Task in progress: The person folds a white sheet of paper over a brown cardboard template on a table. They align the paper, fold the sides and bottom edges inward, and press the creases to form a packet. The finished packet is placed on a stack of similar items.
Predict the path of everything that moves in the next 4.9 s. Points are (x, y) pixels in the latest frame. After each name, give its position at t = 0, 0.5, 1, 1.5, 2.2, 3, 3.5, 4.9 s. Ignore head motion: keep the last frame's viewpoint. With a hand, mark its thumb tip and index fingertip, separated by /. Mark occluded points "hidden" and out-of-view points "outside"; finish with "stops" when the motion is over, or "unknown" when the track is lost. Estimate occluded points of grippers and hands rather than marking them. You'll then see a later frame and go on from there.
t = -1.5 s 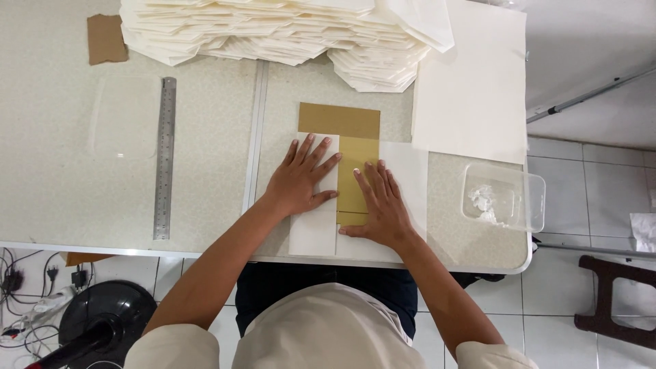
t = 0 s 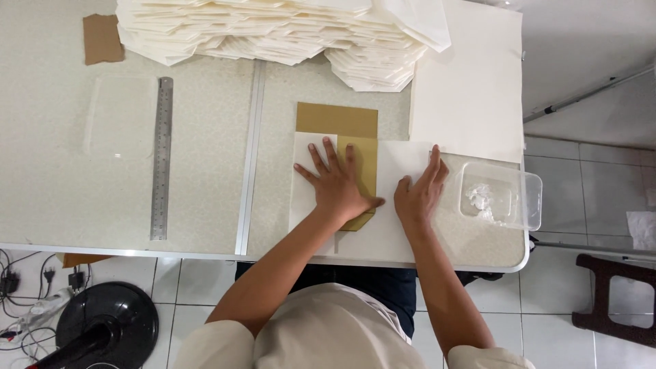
left hand: (384, 204)/(347, 146) (378, 207)/(347, 149) (380, 196)/(345, 148) (380, 184)/(340, 146) (363, 180)/(339, 145) (361, 180)/(339, 145) (362, 181)/(339, 144) (326, 199)/(324, 169)
right hand: (410, 180)/(438, 146) (419, 178)/(434, 144) (414, 179)/(431, 146) (356, 226)/(377, 173) (350, 232)/(359, 177) stops

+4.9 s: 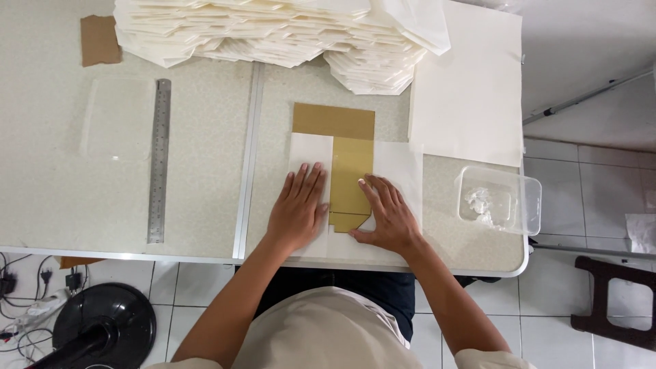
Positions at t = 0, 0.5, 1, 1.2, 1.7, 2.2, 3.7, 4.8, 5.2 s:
left hand: (326, 204)/(324, 174) (327, 222)/(324, 190) (329, 201)/(332, 183) (329, 200)/(332, 176) (328, 200)/(331, 171) (328, 198)/(331, 170) (319, 190)/(326, 162) (327, 197)/(325, 162) (327, 195)/(325, 161)
right hand: (352, 233)/(358, 181) (353, 233)/(358, 182) (359, 226)/(366, 179) (385, 192)/(411, 159) (403, 180)/(443, 141) (401, 174)/(424, 134) (432, 175)/(452, 134) (310, 301)/(283, 250) (304, 298)/(287, 251)

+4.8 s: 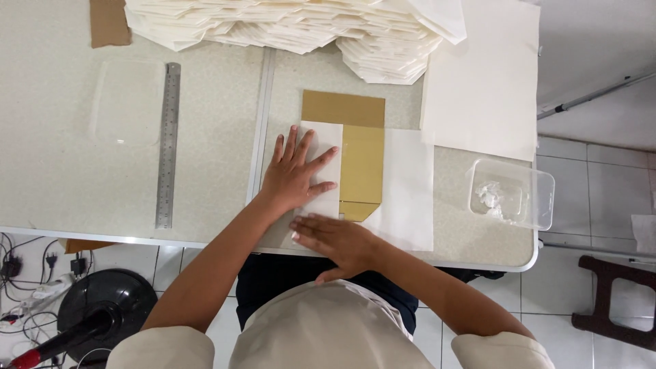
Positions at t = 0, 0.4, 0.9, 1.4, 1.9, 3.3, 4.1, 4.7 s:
left hand: (337, 186)/(335, 150) (336, 184)/(334, 149) (337, 182)/(337, 149) (338, 182)/(337, 149) (337, 182)/(330, 145) (337, 186)/(325, 141) (341, 188)/(328, 131) (340, 187)/(329, 131)
right hand: (317, 287)/(291, 236) (312, 284)/(296, 237) (458, 192)/(495, 175) (460, 198)/(486, 186) (495, 195)/(466, 167) (326, 163)/(340, 136) stops

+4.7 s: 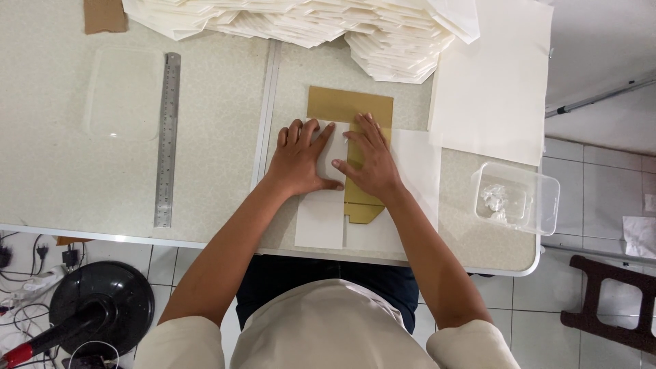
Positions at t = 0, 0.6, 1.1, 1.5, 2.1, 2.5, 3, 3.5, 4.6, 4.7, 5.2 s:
right hand: (333, 160)/(344, 137) (338, 167)/(346, 141) (336, 168)/(345, 146) (336, 163)/(345, 140) (333, 196)/(340, 174) (335, 171)/(343, 148) (334, 194)/(341, 171) (333, 188)/(342, 169) (333, 162)/(346, 136) (333, 157)/(346, 131) (333, 186)/(344, 161)

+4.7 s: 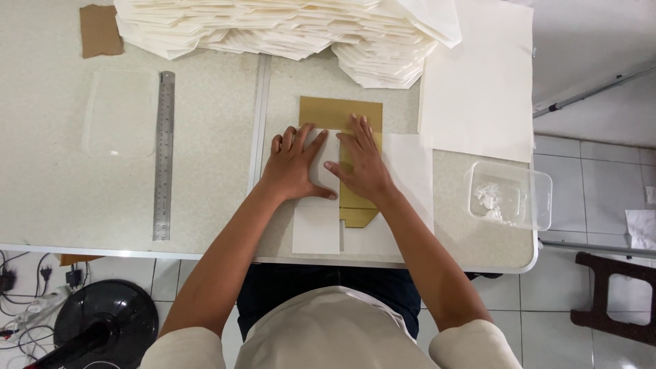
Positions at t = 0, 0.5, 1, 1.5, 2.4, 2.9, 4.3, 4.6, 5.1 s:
left hand: (335, 196)/(326, 134) (334, 197)/(326, 136) (334, 202)/(327, 134) (332, 203)/(327, 134) (325, 165)/(325, 136) stops
right hand: (326, 164)/(337, 139) (327, 192)/(337, 168) (328, 208)/(335, 182) (325, 215)/(335, 186) (321, 214)/(331, 181) (322, 243)/(333, 216) (321, 253)/(334, 225) (320, 253)/(333, 225) (461, 203)/(491, 188)

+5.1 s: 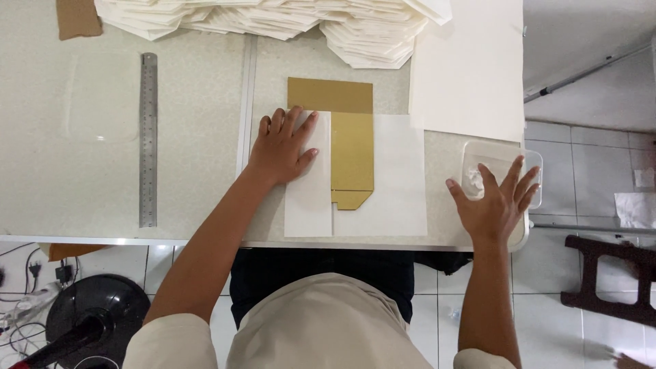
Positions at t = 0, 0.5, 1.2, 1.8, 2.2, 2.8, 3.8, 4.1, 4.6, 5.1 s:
white sheet of paper: (355, 174) (356, 173) (355, 173) (354, 173) (354, 173) (353, 173) (349, 175) (351, 176) (354, 175) (329, 170)
right hand: (450, 182)/(480, 166) (451, 183)/(476, 172) (335, 241)/(343, 202) (316, 243)/(326, 207) (317, 255)/(326, 230) (317, 256)/(322, 230) (381, 183)/(428, 146) (380, 202)/(431, 161) (410, 176)/(444, 147) (336, 179)/(340, 133)

